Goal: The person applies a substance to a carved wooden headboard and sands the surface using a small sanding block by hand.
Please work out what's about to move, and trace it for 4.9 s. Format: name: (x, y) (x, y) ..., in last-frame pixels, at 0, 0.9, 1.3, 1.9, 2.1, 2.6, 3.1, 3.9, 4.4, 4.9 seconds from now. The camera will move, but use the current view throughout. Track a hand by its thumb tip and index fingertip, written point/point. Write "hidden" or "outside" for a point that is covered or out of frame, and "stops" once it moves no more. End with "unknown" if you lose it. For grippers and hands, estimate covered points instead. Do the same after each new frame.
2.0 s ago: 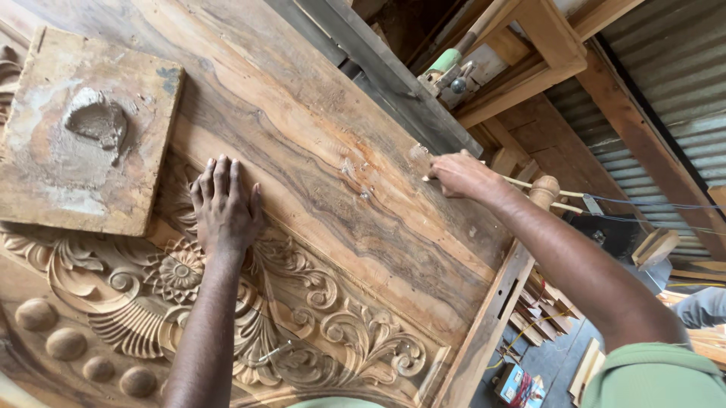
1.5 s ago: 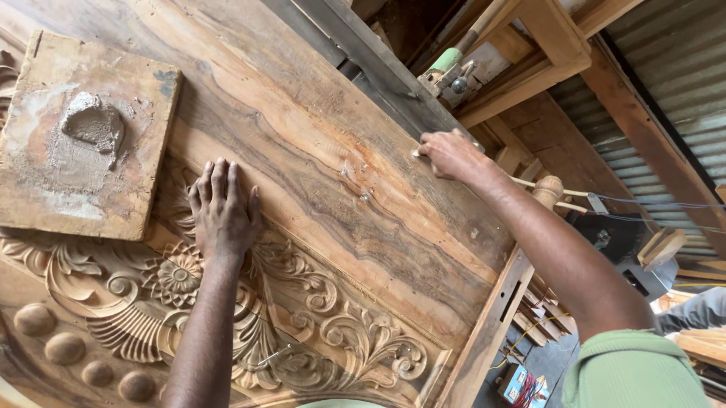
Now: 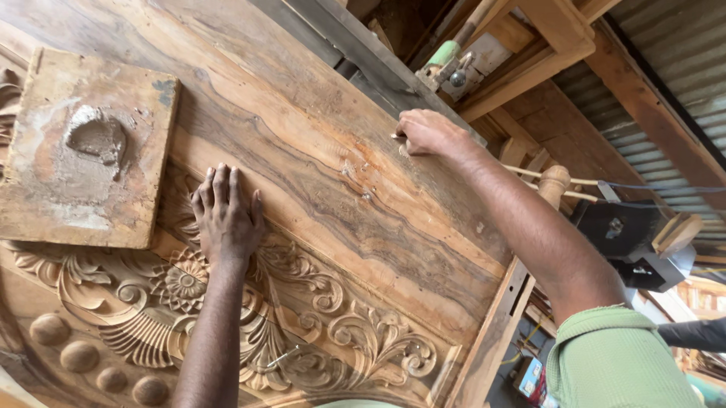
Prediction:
small blue putty scraper: (399, 136) (427, 154) (398, 153) (337, 108) (311, 96) (323, 144) (235, 120) (295, 87) (324, 136) (321, 112)
right hand: (411, 144)/(407, 139) (444, 161)/(436, 164) (415, 158)/(410, 158) (345, 134)/(330, 99) (313, 116)/(306, 90) (328, 162)/(324, 144) (255, 161)/(236, 126) (302, 104)/(284, 85) (339, 140)/(316, 134) (328, 125)/(315, 119)

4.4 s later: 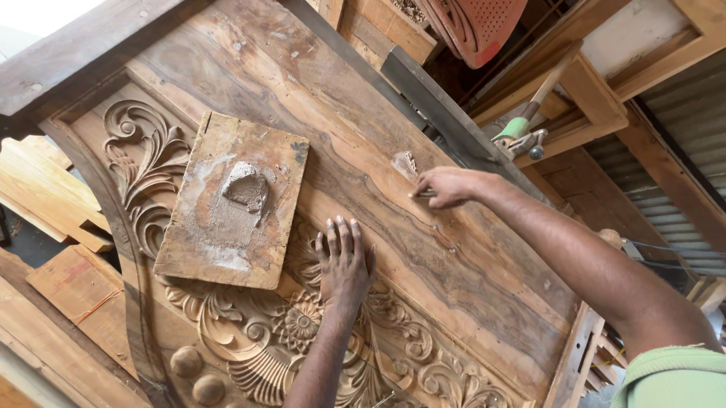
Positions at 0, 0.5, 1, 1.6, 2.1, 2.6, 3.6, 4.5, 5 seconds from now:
small blue putty scraper: (423, 194) (419, 173) (397, 140) (416, 178) (398, 148) (385, 142) (452, 159) (447, 178) (421, 150)
right hand: (439, 198)/(413, 191) (427, 184)/(411, 177) (399, 151)/(388, 143) (417, 190)/(411, 186) (405, 175)/(392, 165) (395, 154)/(377, 150) (444, 148)/(433, 134) (451, 199)/(441, 189) (431, 157)/(414, 152)

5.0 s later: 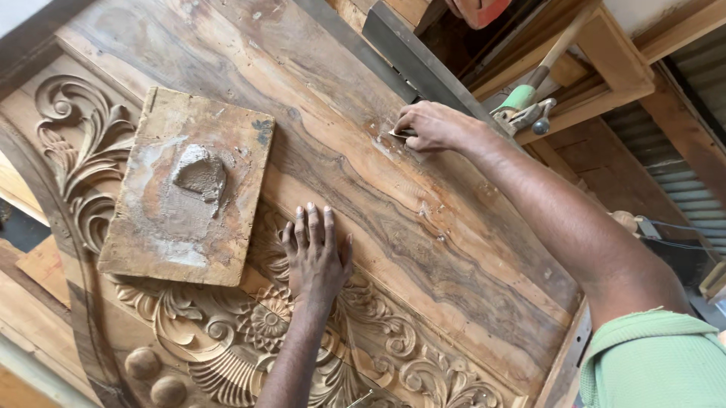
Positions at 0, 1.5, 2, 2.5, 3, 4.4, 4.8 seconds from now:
small blue putty scraper: (402, 134) (436, 153) (434, 135) (446, 176) (428, 162) (419, 154) (422, 190)
right hand: (412, 141)/(395, 136) (437, 173)/(426, 160) (436, 150)/(430, 135) (451, 189)/(441, 179) (430, 174)/(426, 169) (435, 172)/(414, 155) (430, 202)/(420, 189)

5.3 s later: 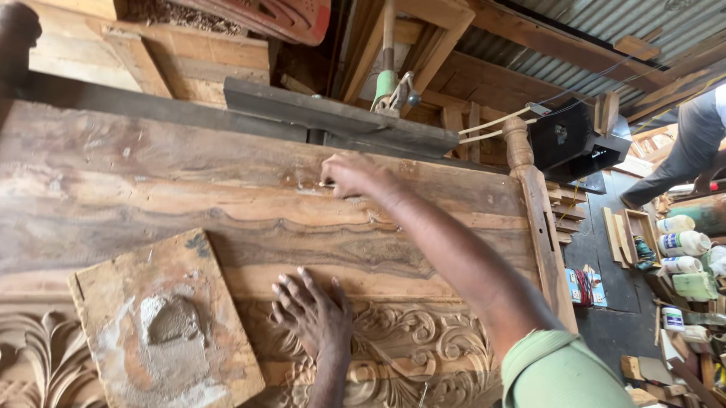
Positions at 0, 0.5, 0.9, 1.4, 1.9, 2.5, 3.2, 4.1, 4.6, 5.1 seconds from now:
small blue putty scraper: (328, 182) (366, 218) (491, 217) (569, 208) (540, 383) (513, 385) (493, 364) (434, 253) (340, 222) (352, 238)
left hand: (332, 284)/(297, 269) (337, 284)/(300, 272) (342, 283)/(301, 274) (343, 282)/(301, 273) (338, 280)/(297, 269) (339, 277)/(300, 265) (335, 274)/(296, 264) (339, 288)/(302, 278) stops
right hand: (340, 189)/(327, 177) (383, 225)/(384, 223) (504, 211)/(484, 189) (594, 202)/(566, 170) (556, 371)/(528, 348) (529, 379)/(508, 356) (507, 356)/(487, 336) (436, 260)/(413, 233) (368, 229)/(336, 227) (375, 249)/(348, 246)

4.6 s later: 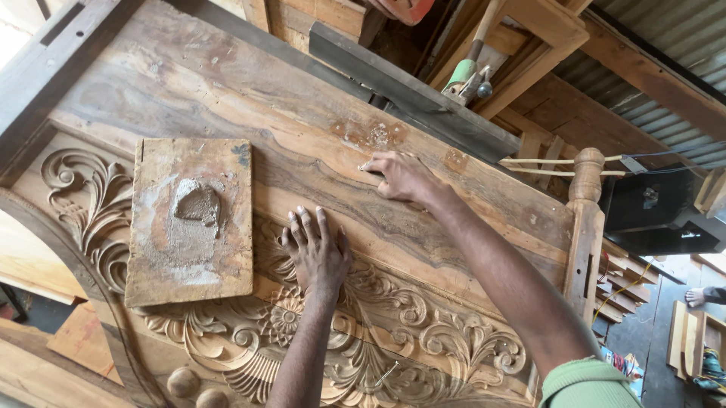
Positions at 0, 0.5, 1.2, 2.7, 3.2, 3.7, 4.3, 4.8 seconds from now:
small blue putty scraper: (371, 170) (376, 191) (361, 170) (388, 202) (374, 193) (406, 217) (411, 223) (409, 250)
right hand: (394, 186)/(366, 174) (393, 210)/(369, 198) (376, 174)/(360, 165) (395, 202)/(377, 184) (386, 197)/(378, 200) (418, 230)/(399, 213) (417, 240)/(401, 219) (424, 257)/(405, 246)

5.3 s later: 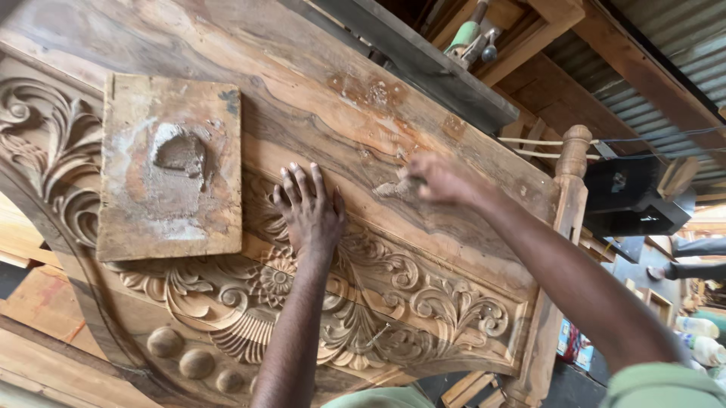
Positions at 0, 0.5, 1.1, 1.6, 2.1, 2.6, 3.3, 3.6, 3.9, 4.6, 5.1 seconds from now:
small blue putty scraper: (413, 179) (417, 180) (380, 185) (411, 164) (408, 170) (385, 200) (407, 198) (347, 84) (341, 88) (407, 165) (188, 177)
left hand: (334, 188)/(310, 162) (333, 189)/(307, 164) (330, 186)/(309, 159) (328, 189)/(306, 159) (333, 197)/(313, 162) (330, 197)/(311, 164) (329, 191)/(309, 158) (332, 191)/(312, 160) (330, 192)/(311, 162) (340, 192)/(317, 160) (104, 238)/(60, 212)
right hand: (428, 193)/(412, 193) (430, 195)/(410, 189) (395, 191)/(383, 182) (419, 168)/(409, 163) (404, 180)/(397, 182) (395, 215)/(380, 208) (413, 208)/(410, 199) (357, 91)/(338, 84) (349, 97)/(355, 100) (402, 178)/(390, 157) (215, 217)/(184, 185)

